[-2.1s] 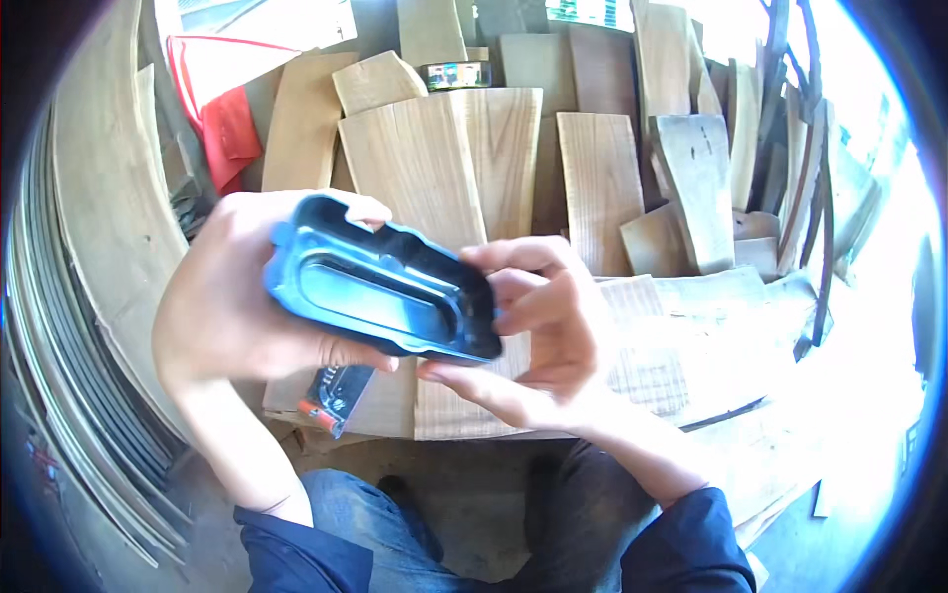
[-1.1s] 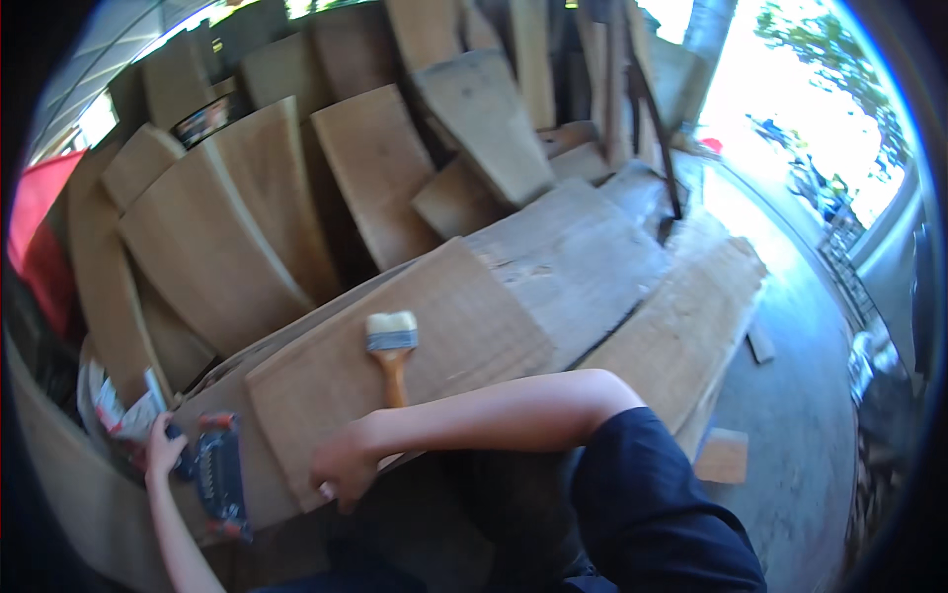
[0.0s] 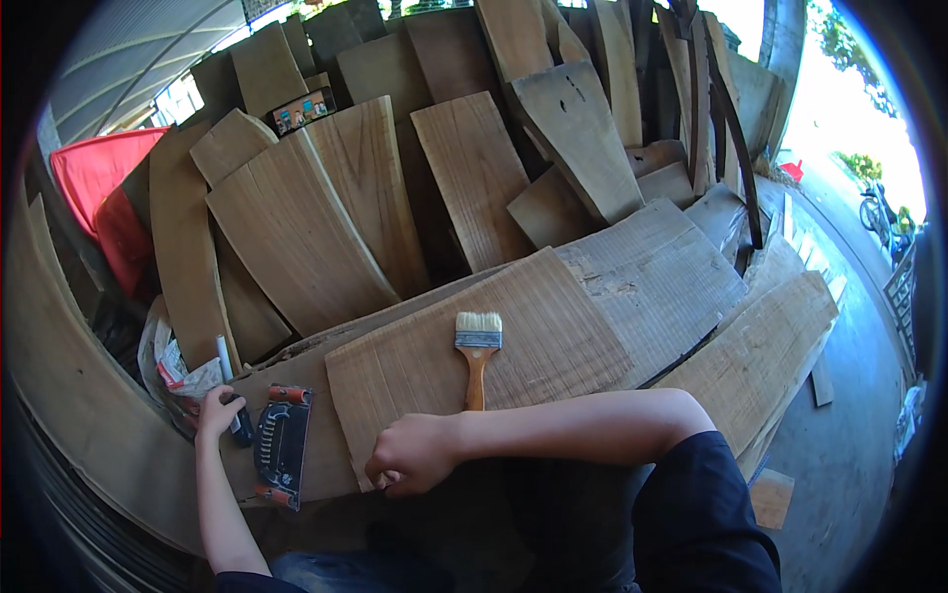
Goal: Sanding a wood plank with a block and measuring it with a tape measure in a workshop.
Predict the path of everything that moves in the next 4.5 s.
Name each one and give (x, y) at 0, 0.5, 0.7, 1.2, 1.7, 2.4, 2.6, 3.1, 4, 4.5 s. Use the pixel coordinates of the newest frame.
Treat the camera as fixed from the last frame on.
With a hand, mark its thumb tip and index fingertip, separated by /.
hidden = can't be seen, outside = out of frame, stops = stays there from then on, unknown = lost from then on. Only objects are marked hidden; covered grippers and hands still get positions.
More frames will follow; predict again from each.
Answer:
light grained wood plank: (474, 178) (474, 178) (474, 178) (478, 175) (484, 143) (412, 119) (385, 96) (406, 173) (426, 385) (439, 415)
wooden-handled paintbrush: (477, 353) (477, 353) (477, 353) (477, 353) (477, 353) (477, 353) (477, 353) (477, 353) (641, 488) (457, 370)
left hand: (240, 401)/(230, 391) (327, 295)/(324, 293) (408, 234)/(398, 237) (445, 196)/(437, 202) (452, 194)/(439, 201) (395, 61)/(381, 60) (357, 34)/(340, 31) (274, 227)/(255, 209) (521, 398)/(521, 373) (399, 461)/(389, 446)
right hand: (395, 491)/(386, 479) (486, 258)/(495, 265) (490, 252)/(497, 260) (483, 255)/(486, 268) (478, 255)/(480, 269) (477, 258)/(476, 266) (480, 264)/(480, 272) (478, 274)/(486, 272) (664, 500)/(638, 463) (485, 350)/(492, 326)

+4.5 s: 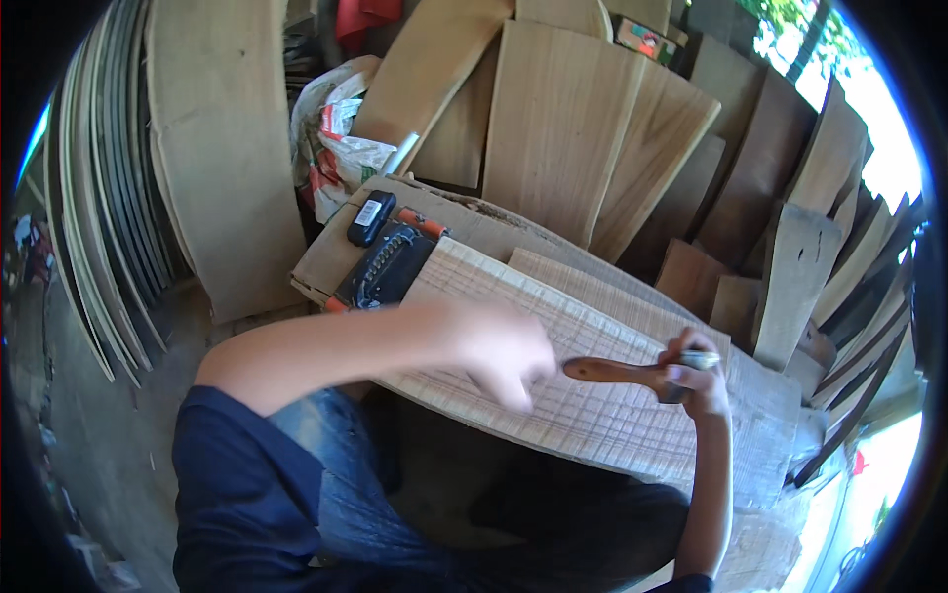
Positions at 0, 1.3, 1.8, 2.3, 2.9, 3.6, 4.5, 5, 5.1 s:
black and orange sanding block: (385, 265) (513, 321) (497, 297) (551, 333) (624, 341) (684, 351) (687, 350) (685, 348) (683, 341)
wooden-handled paintbrush: (656, 377) (625, 395) (634, 400) (629, 428) stops
left hand: (514, 389)/(510, 366) (512, 333)/(525, 300) (499, 302)/(496, 286) (547, 332)/(559, 303) (504, 286)/(511, 260) (508, 288)/(513, 262) (506, 288)/(509, 263) (505, 288)/(508, 263) (510, 288)/(515, 260)
right hand: (665, 375)/(677, 361) (580, 405)/(574, 385) (573, 395)/(572, 372) (553, 337)/(569, 290) (617, 345)/(635, 341) (690, 331)/(703, 320) (603, 287)/(602, 289) (686, 329)/(707, 325) (675, 328)/(698, 315)

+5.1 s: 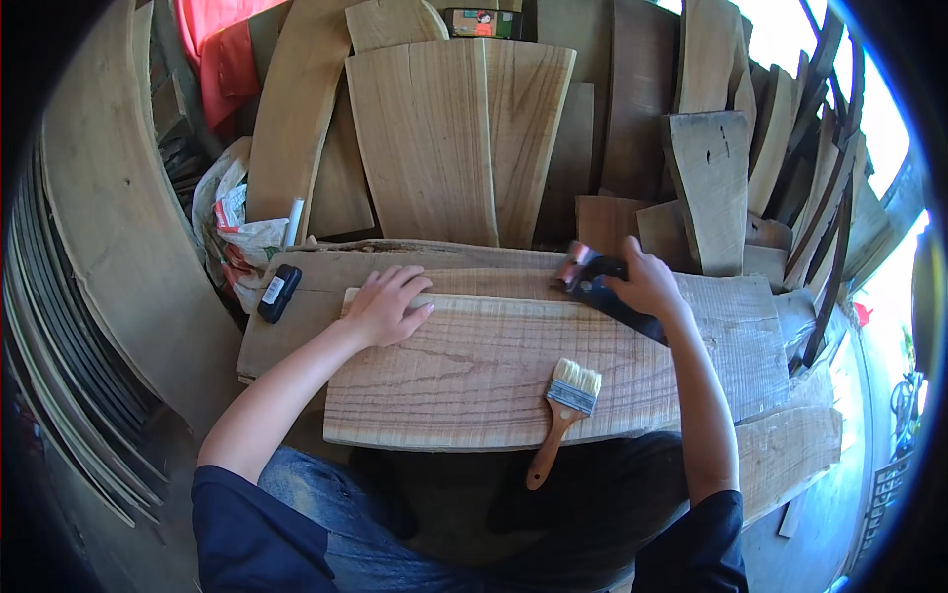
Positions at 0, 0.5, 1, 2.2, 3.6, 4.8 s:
black and orange sanding block: (618, 291) (503, 347) (428, 335) (417, 322) (520, 384) (519, 379)
wooden-handled paintbrush: (564, 414) (564, 414) (564, 414) (564, 414) (706, 383) (706, 438)
left hand: (428, 310)/(424, 282) (472, 362)/(480, 323) (413, 335)/(414, 314) (436, 319)/(426, 309) (563, 398)/(561, 378) (558, 397)/(555, 375)
right hand: (604, 282)/(623, 259) (533, 319)/(546, 303) (590, 285)/(599, 284) (590, 301)/(605, 294) (730, 333)/(680, 322) (733, 397)/(676, 385)

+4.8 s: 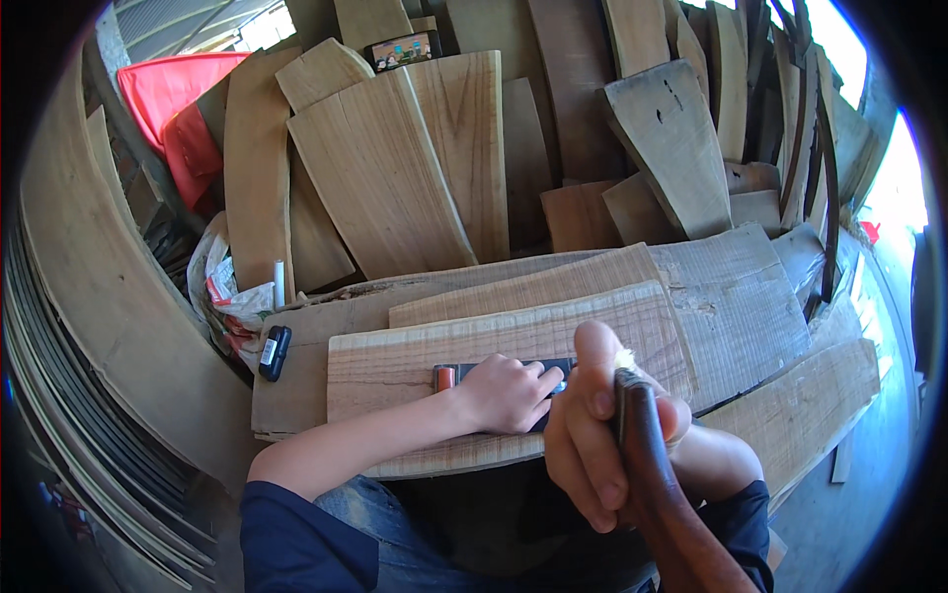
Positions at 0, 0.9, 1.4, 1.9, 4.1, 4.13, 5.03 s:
black and orange sanding block: (511, 391) (514, 387) (518, 393) (520, 391) (544, 437) (542, 442) (535, 394)
wooden-handled paintbrush: (649, 452) (603, 477) (562, 524) (665, 557) (431, 342) (428, 340) (418, 347)
left hand: (552, 403)/(546, 381) (548, 409)/(545, 383) (550, 406)/(542, 383) (547, 403)/(548, 376) (431, 355)/(432, 344) (431, 348)/(431, 338) (427, 363)/(428, 342)
right hand: (682, 398)/(606, 394) (651, 456)/(556, 436) (604, 510)/(511, 494) (717, 546)/(627, 550) (553, 439)/(548, 422) (552, 450)/(545, 435) (549, 388)/(549, 372)

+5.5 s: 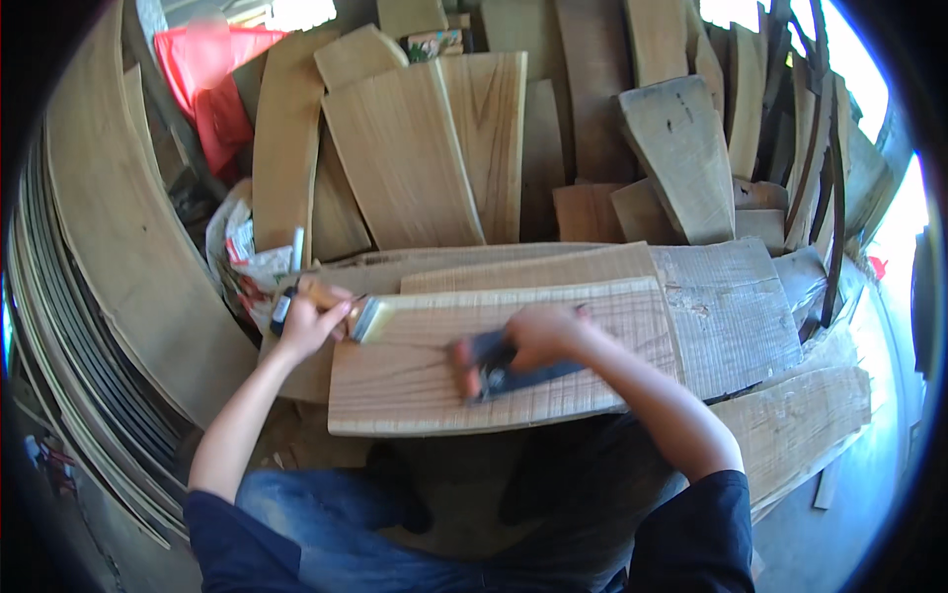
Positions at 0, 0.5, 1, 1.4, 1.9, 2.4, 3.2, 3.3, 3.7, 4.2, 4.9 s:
black and orange sanding block: (521, 357) (616, 289) (619, 298) (538, 370) (547, 368) (585, 305) (599, 321) (668, 296) (569, 356) (602, 340) (636, 310)
wooden-handled paintbrush: (341, 307) (457, 415) (434, 407) (419, 328) (406, 322) (422, 307) (444, 368) (442, 336) (456, 425) (372, 330) (344, 308)
left hand: (349, 308)/(354, 304) (451, 421)/(460, 414) (427, 420)/(444, 409) (416, 339)/(415, 335) (402, 334)/(397, 340) (413, 323)/(408, 321) (451, 370)/(443, 367) (441, 352)/(441, 347) (452, 432)/(451, 424) (378, 336)/(377, 331) (352, 323)/(344, 323)
right hand: (524, 365)/(526, 351) (609, 291)/(619, 280) (625, 290)/(626, 284) (565, 369)/(559, 357) (584, 371)/(584, 363) (598, 315)/(607, 300) (631, 324)/(640, 311) (674, 292)/(674, 277) (588, 358)/(590, 347) (603, 350)/(610, 336) (634, 312)/(644, 297)

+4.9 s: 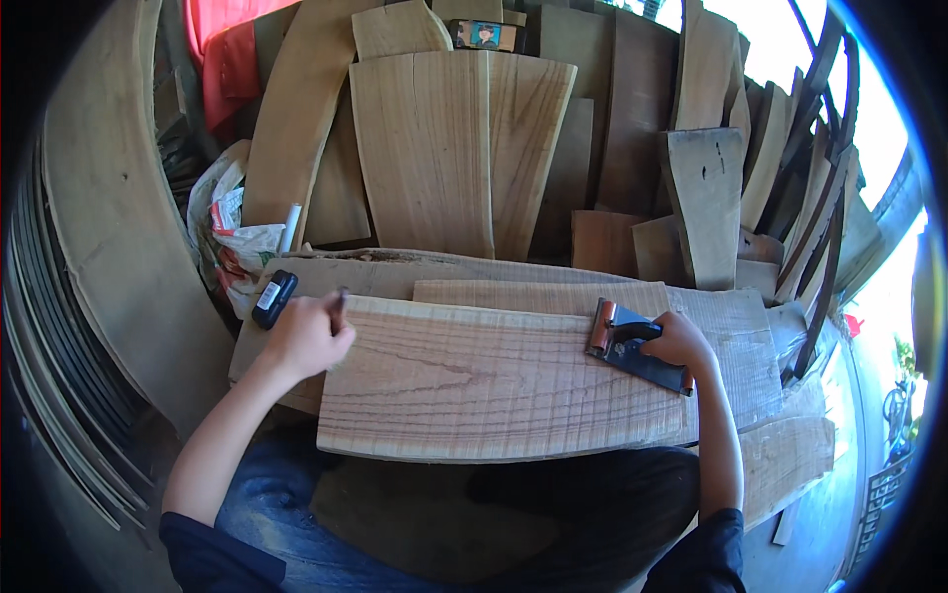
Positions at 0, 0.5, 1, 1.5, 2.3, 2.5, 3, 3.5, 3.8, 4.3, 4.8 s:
black and orange sanding block: (640, 347) (530, 429) (600, 375) (629, 343) (625, 341) (623, 338) (539, 420) (598, 359) (543, 420) (605, 348) (575, 396)
wooden-handled paintbrush: (338, 310) (409, 405) (379, 366) (351, 317) (342, 309) (339, 313) (403, 387) (366, 330) (403, 436) (342, 304) (389, 370)
left hand: (347, 329)/(336, 327) (414, 413)/(424, 410) (388, 374)/(396, 367) (359, 328)/(352, 329) (353, 316)/(356, 315) (356, 321)/(357, 320) (410, 391)/(421, 387) (376, 338)/(380, 329) (411, 452)/(422, 448) (356, 310)/(355, 303) (399, 380)/(408, 375)
right hand: (640, 350)/(648, 335) (549, 442)/(551, 425) (601, 386)/(609, 370) (628, 349)/(637, 340) (626, 351)/(630, 338) (629, 344)/(633, 331) (557, 421)/(560, 407) (586, 365)/(596, 348) (546, 433)/(553, 411) (600, 351)/(605, 338) (589, 413)/(587, 392)

